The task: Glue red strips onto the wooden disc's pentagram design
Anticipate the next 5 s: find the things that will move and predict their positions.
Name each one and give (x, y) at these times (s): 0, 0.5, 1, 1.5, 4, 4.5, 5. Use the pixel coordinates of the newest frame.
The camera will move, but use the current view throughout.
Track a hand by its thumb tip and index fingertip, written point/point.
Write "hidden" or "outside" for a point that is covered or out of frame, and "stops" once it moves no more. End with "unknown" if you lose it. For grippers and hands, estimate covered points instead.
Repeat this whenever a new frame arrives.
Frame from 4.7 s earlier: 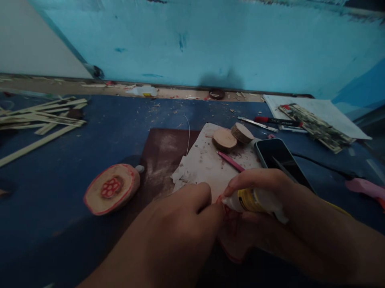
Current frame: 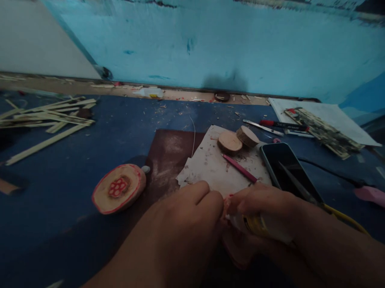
glue bottle with yellow label: (255, 224) (255, 217) (256, 211) (257, 203) (264, 207) stops
left hand: (207, 218)/(215, 237) (203, 216)/(212, 232) (207, 217)/(213, 237) (221, 214)/(219, 218) (216, 220)/(223, 239) (216, 218)/(225, 237) (211, 216)/(220, 236)

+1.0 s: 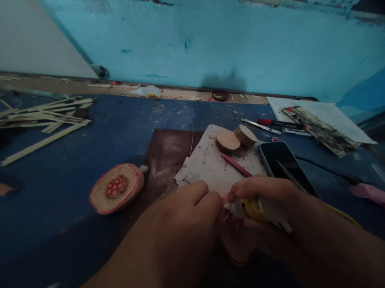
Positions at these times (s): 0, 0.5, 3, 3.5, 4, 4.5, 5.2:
glue bottle with yellow label: (253, 209) (254, 201) (261, 205) (260, 205) (261, 204) (260, 201) (283, 186)
left hand: (205, 216)/(211, 235) (219, 213)/(217, 217) (214, 219)/(221, 237) (214, 217)/(223, 236) (209, 215)/(217, 235) (214, 211)/(219, 218) (200, 225)/(215, 230)
right hand: (248, 230)/(231, 203) (252, 222)/(242, 189) (258, 234)/(246, 207) (259, 233)/(244, 206) (260, 231)/(246, 200) (257, 228)/(243, 191) (270, 196)/(277, 176)

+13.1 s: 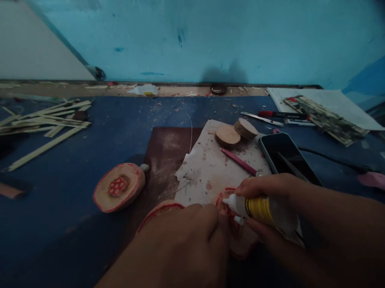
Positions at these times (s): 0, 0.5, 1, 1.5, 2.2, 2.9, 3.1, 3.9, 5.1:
wooden disc with red pentagram: (238, 230) (238, 230) (240, 237) (242, 241) (239, 234) (240, 232) (240, 232) (240, 231) (238, 228)
right hand: (257, 215)/(244, 189) (244, 219)/(229, 201) (247, 213)/(231, 209) (249, 213)/(232, 206) (254, 216)/(235, 206) (255, 215)/(236, 204) (252, 214)/(234, 202) (252, 215)/(235, 203) (255, 212)/(234, 204)

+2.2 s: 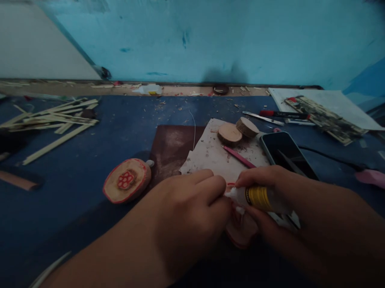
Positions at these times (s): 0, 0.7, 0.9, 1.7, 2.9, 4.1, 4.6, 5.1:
glue bottle with yellow label: (259, 197) (259, 197) (259, 197) (259, 197) (260, 197) (273, 180) (283, 170) (293, 160)
left hand: (224, 195)/(219, 220) (217, 203)/(217, 225) (220, 211)/(216, 229) (220, 213)/(220, 234) (220, 211)/(230, 238) (219, 220)/(227, 232) unknown
right hand: (255, 206)/(237, 197) (256, 205)/(238, 195) (253, 205)/(236, 194) (253, 206)/(237, 195) (255, 203)/(236, 195) (263, 188)/(258, 172) unknown

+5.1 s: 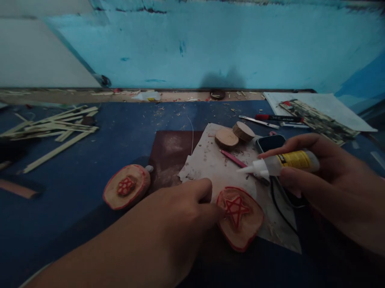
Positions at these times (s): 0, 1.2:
glue bottle with yellow label: (286, 164) (278, 171)
left hand: (199, 226)/(212, 236) (210, 190)/(221, 194)
right hand: (275, 165)/(279, 154) (268, 171)/(278, 165)

